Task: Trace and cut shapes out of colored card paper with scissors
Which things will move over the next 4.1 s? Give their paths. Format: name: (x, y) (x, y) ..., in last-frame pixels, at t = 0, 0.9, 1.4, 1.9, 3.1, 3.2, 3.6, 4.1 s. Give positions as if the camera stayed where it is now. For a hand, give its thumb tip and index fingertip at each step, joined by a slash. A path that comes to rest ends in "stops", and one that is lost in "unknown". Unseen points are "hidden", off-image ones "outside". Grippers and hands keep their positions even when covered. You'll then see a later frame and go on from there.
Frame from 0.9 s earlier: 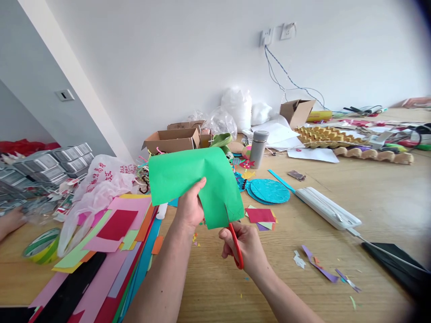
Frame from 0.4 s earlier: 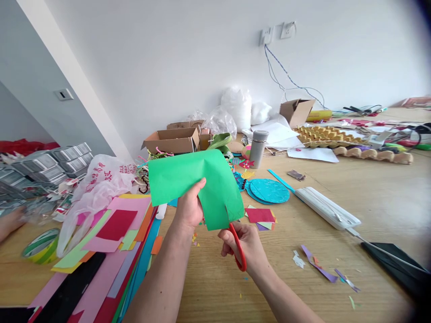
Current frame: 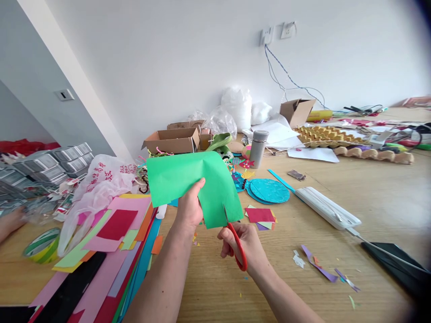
left hand: (204, 178)/(197, 170) (203, 178)/(194, 171) (207, 179)/(200, 172) (198, 177)/(190, 170) (204, 179)/(195, 171) (206, 180)/(198, 171) (207, 180)/(199, 171) (211, 182)/(205, 175)
right hand: (217, 229)/(222, 242) (220, 222)/(219, 241) (218, 222)/(221, 240) (216, 222)/(219, 244) (217, 222)/(219, 247) (218, 221)/(219, 245) (218, 220)/(219, 244) (221, 216)/(220, 239)

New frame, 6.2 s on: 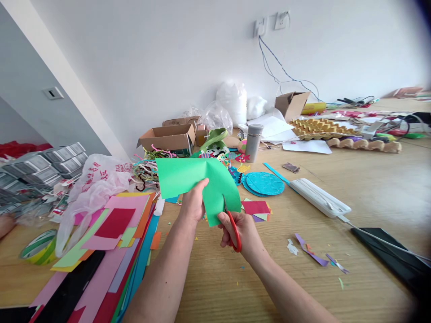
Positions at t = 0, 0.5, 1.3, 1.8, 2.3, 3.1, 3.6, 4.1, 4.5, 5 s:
large green card sheet: (201, 179) (201, 179) (183, 175) (176, 175) (187, 177) stops
red-handled scissors: (231, 223) (232, 222) (236, 245) (246, 214) (241, 214) stops
left hand: (209, 178)/(205, 174) (211, 178)/(207, 176) (188, 175)/(184, 169) (178, 176)/(180, 167) (188, 178)/(191, 172) (190, 178)/(190, 174) (192, 178)/(193, 177) (194, 179)/(196, 177) (195, 179)/(197, 176) (197, 179)/(199, 175)
right hand: (217, 210)/(220, 229) (217, 211)/(222, 229) (218, 257)/(234, 259) (227, 224)/(243, 230) (224, 223)/(241, 225) (221, 223)/(244, 221) (221, 223)/(242, 223) stops

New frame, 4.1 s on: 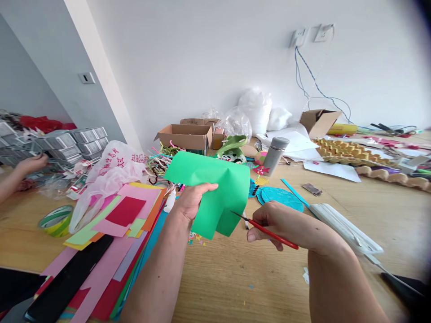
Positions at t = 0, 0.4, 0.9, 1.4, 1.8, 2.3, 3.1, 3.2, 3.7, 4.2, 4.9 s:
large green card sheet: (212, 182) (212, 182) (213, 183) (215, 183) (217, 182) (218, 185) (218, 184) (218, 184) (218, 184) (219, 184) (221, 186)
red-handled scissors: (263, 230) (262, 229) (265, 231) (270, 233) stops
left hand: (218, 185)/(218, 182) (219, 185)/(219, 182) (222, 185)/(223, 181) (221, 185)/(223, 181) (223, 186)/(224, 183) (221, 186)/(223, 184) (224, 187)/(227, 186) (224, 187)/(226, 186) (225, 186)/(228, 184) (227, 188)/(230, 184) (230, 189)/(234, 186)
right hand: (243, 236)/(264, 241) (243, 237)/(263, 242) (245, 238)/(261, 244) (249, 241)/(265, 246) (251, 242)/(266, 248) (253, 245)/(271, 252) (252, 242)/(266, 250) (252, 242)/(267, 250) (252, 240)/(273, 248) (250, 242)/(271, 248) (247, 241)/(273, 248)

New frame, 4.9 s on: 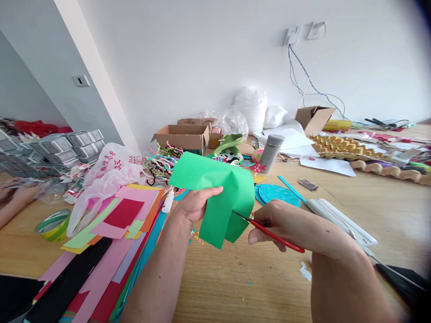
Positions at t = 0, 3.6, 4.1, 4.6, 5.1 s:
large green card sheet: (217, 185) (124, 208) (125, 216) stops
red-handled scissors: (265, 231) hidden (316, 183) (397, 278) outside
left hand: (225, 187)/(229, 184) (113, 198)/(118, 187) (111, 180)/(107, 164) (167, 224)/(170, 192) (157, 249)/(159, 223)

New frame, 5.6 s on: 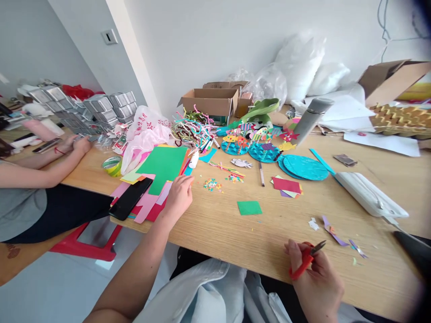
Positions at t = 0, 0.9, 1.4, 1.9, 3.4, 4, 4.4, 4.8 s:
red-handled scissors: (306, 257) (302, 256) (302, 257) (299, 257) (298, 258) (305, 265) (299, 263) (308, 262)
left hand: (189, 185)/(196, 176) (197, 181)/(202, 171) (204, 180)/(212, 170) (218, 166)/(222, 166) (236, 181)/(242, 177) (251, 221)/(254, 217) (252, 221)/(257, 217) (253, 221)/(255, 221)
right hand: (288, 243)/(291, 246) (287, 244)/(291, 248) (286, 243)/(289, 249) (285, 244)/(287, 248) (289, 243)/(291, 252) (294, 246)/(294, 254) (292, 247)/(292, 254) (297, 243)/(297, 248)

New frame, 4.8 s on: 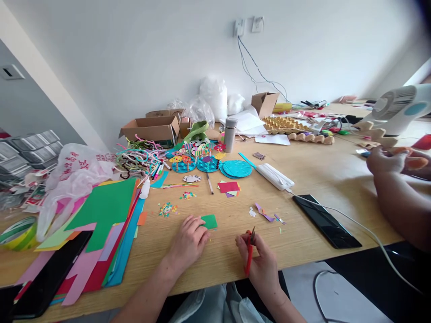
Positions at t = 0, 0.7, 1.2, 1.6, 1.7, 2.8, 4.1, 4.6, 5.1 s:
red-handled scissors: (250, 250) (233, 179) (239, 179) (232, 182) (225, 185) (220, 192) (216, 193) (208, 205) (209, 204)
small green card rectangle: (209, 222) (213, 223) (210, 225) (210, 223) (209, 223) (209, 224) (194, 189) stops
left hand: (208, 233)/(210, 231) (212, 216)/(210, 215) (207, 218)/(206, 211) (205, 224)/(203, 216) (204, 224)/(202, 218) (205, 223)/(206, 218) (197, 186)/(196, 186) (192, 186)/(193, 188) (196, 188)/(196, 190)
right hand: (240, 237)/(241, 242) (232, 177)/(231, 176) (235, 178)/(235, 174) (226, 182)/(227, 178) (221, 185)/(222, 182) (215, 190)/(215, 190) (207, 188)/(209, 198) (196, 204)/(205, 212) (196, 202)/(202, 212)

